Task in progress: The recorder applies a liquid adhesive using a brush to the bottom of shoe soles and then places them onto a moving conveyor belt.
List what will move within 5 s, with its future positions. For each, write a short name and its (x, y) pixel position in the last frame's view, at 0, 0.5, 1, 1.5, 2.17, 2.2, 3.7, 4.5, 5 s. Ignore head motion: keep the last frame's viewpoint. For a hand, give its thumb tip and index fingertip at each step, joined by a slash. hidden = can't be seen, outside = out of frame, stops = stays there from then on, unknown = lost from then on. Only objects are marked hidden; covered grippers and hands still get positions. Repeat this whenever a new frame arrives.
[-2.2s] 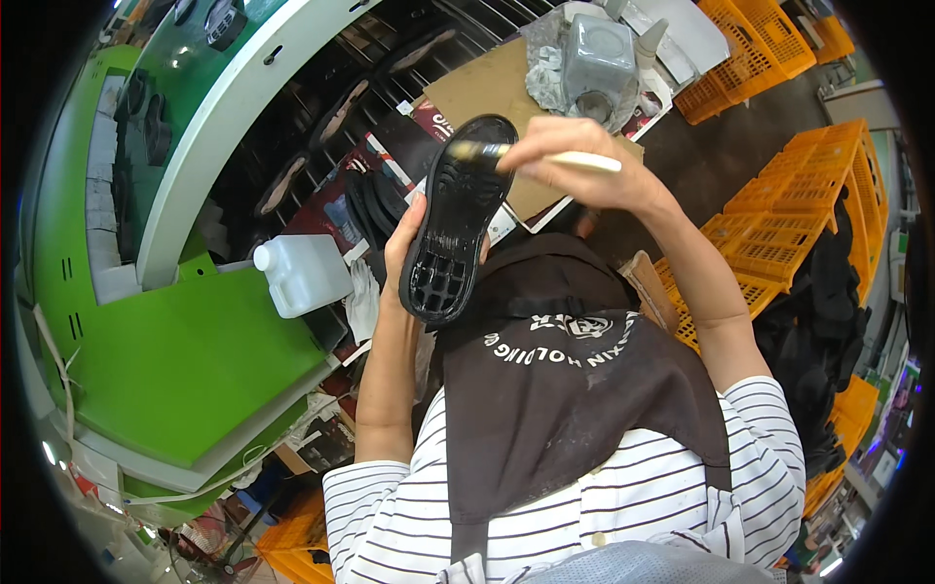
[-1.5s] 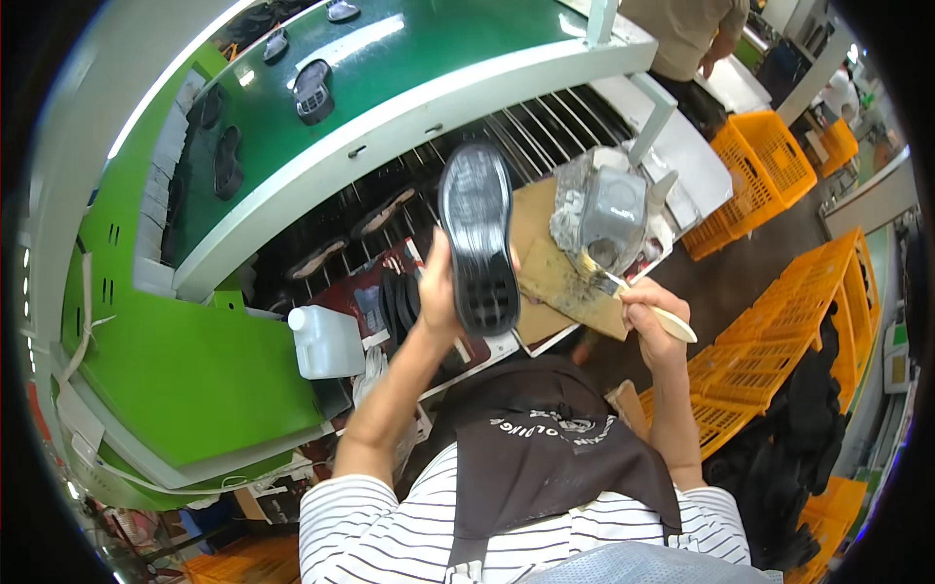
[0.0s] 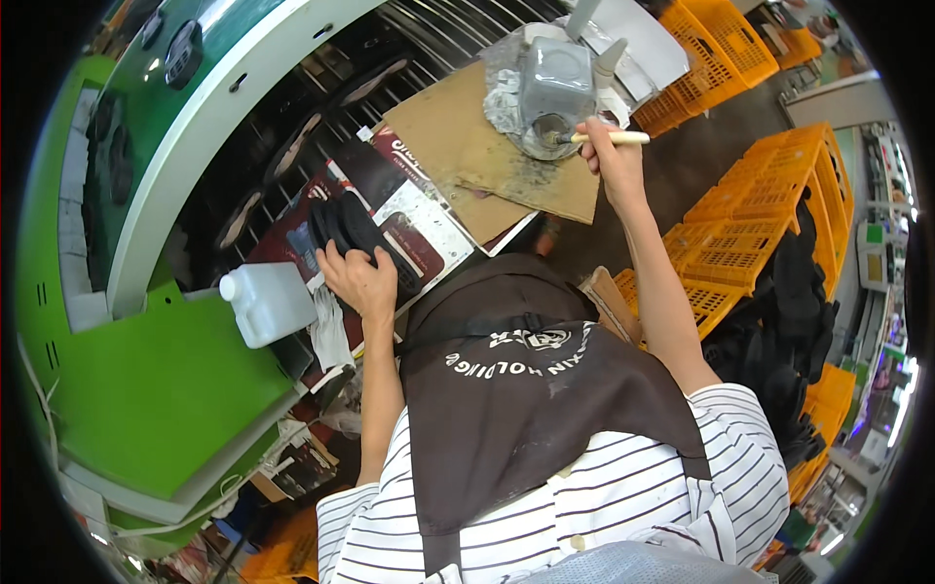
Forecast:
wooden-handled glue brush: (599, 137) (586, 125) (596, 136) (578, 148) (586, 141) (580, 144) (510, 150) (476, 234) (476, 258)
black shoe sole: (365, 238) (349, 233) (357, 212) (374, 199) (386, 173) (386, 177) (468, 228) (411, 208) (425, 227)
left hand: (377, 251)/(365, 258) (337, 248)/(351, 239) (325, 231)/(365, 208) (360, 224)/(361, 179) (425, 184)/(390, 141) (432, 185)/(393, 140) (445, 243)/(485, 220) (362, 193)/(431, 192) (387, 192)/(443, 197)
right hand: (590, 122)/(578, 132) (574, 107)/(568, 127) (591, 120)/(580, 132) (573, 143)/(565, 140) (590, 139)/(578, 130) (587, 143)/(574, 133) (497, 145)/(480, 147) (457, 236)/(444, 237) (458, 266)/(448, 269)

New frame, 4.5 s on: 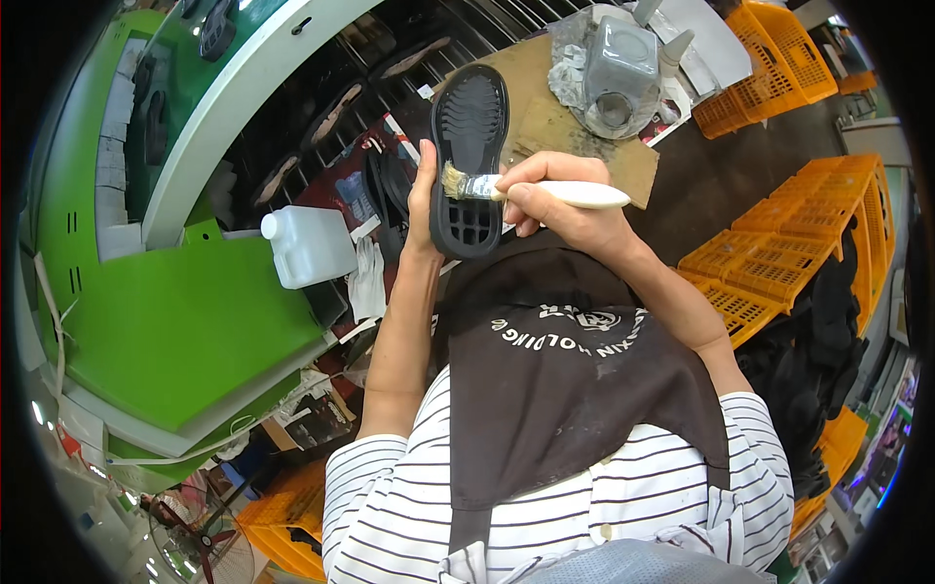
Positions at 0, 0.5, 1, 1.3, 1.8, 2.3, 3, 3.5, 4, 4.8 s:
wooden-handled glue brush: (535, 190) (533, 213) (533, 214) (519, 211) (584, 180) (570, 169) (563, 147) (568, 131) (529, 177) (596, 157)
black shoe sole: (469, 161) (481, 181) (492, 223) (514, 236) (478, 211) (480, 210) (482, 195) (484, 202) (473, 190) (470, 117)
left hand: (421, 140)/(492, 147) (446, 143)/(503, 154) (520, 198)/(542, 213) (518, 213)/(534, 219) (461, 158)/(513, 194) (453, 162)/(519, 196) (443, 170)/(503, 184) (443, 173)/(510, 189) (438, 176)/(488, 181) (432, 115)/(466, 106)
right hand: (516, 189)/(502, 189) (514, 218)/(503, 220) (528, 246)/(514, 235) (528, 246)/(508, 236) (585, 204)/(571, 204) (571, 186)/(551, 180) (553, 166)/(538, 155) (551, 146)/(533, 141) (518, 202)/(501, 196) (596, 159)/(583, 152)

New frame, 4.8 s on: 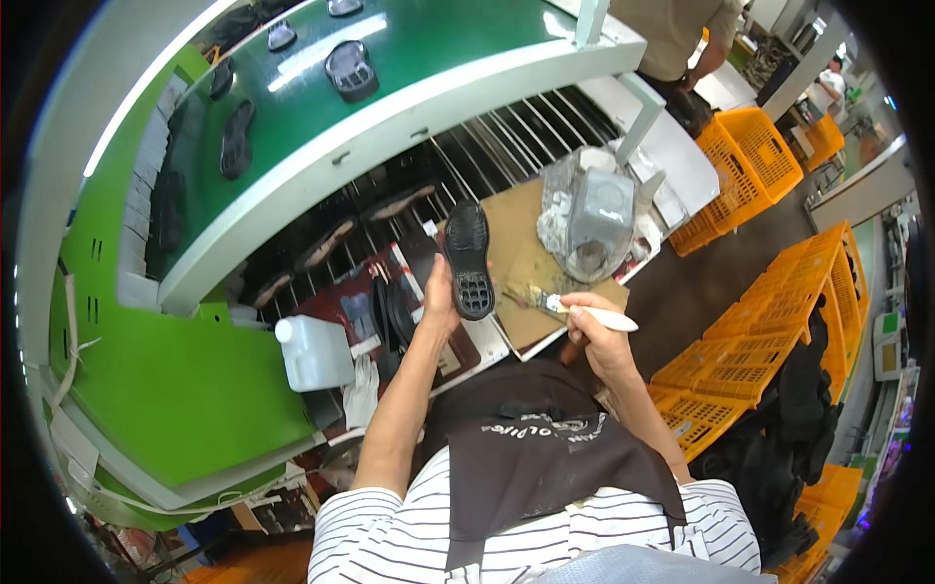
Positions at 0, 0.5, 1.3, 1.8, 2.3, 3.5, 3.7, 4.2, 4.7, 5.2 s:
wooden-handled glue brush: (573, 308) (586, 289) (600, 217) (584, 246) (571, 252) (600, 285) (609, 278) (592, 277) (597, 287) (591, 299)
black shoe sole: (469, 260) (448, 270) stops
left hand: (438, 255)/(466, 249) (350, 151)/(340, 130) (314, 118)/(295, 115) (311, 122)/(296, 120) (312, 122)/(302, 125) (306, 122)/(297, 124) (304, 123)/(297, 124) (307, 122)/(300, 125) (306, 123)/(297, 124) (320, 118)/(267, 103)
right hand: (573, 311)/(563, 304) (584, 288)/(562, 276) (699, 296)/(692, 255) (657, 294)/(642, 278) (659, 292)/(638, 272) (688, 331)/(675, 319) (691, 323)/(681, 314) (677, 317)/(668, 308) (685, 337)/(672, 324) (674, 348)/(664, 334)

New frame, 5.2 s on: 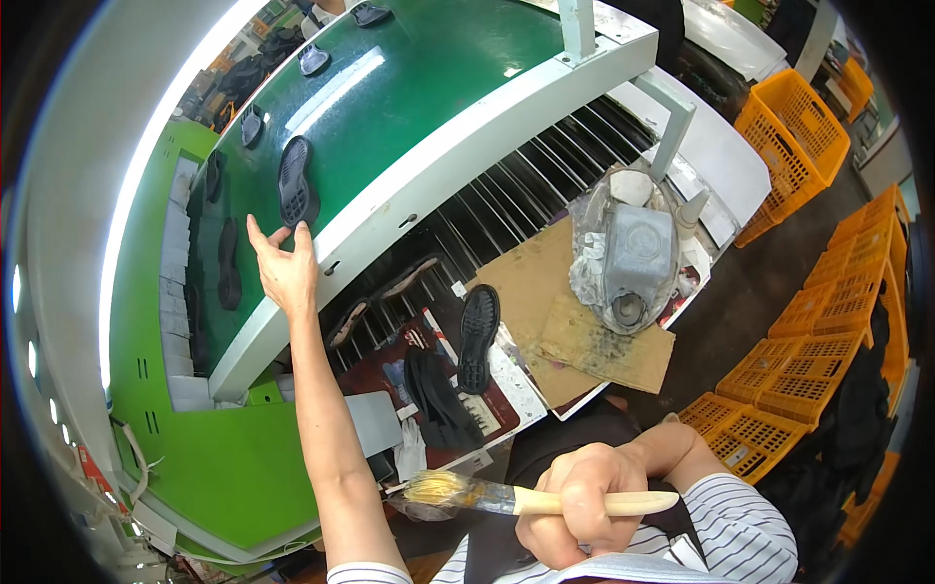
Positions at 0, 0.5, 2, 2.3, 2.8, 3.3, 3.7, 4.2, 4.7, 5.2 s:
wooden-handled glue brush: (536, 502) (545, 504) (576, 450) (550, 471) (561, 490) (565, 481) (560, 471) (546, 465) (559, 486) (581, 513)
black shoe sole: (297, 181) (297, 181) (297, 181) (297, 181) (297, 181) (297, 181) (297, 181) (297, 181) (297, 181) (278, 205)
left hand: (303, 223)/(249, 219) (306, 222)/(254, 208) (293, 225)/(261, 222) (291, 227)/(258, 226) (295, 227)/(255, 227) (289, 229)/(249, 230) (285, 236)/(259, 229) stops
right hand: (609, 564)/(607, 545) (616, 568)/(613, 544) (648, 532)/(648, 517) (627, 552)/(621, 536) (633, 562)/(632, 548) (648, 538)/(637, 537) (642, 537)/(635, 527) (636, 529)/(627, 521) (642, 553)/(637, 536) (666, 566)/(656, 560)

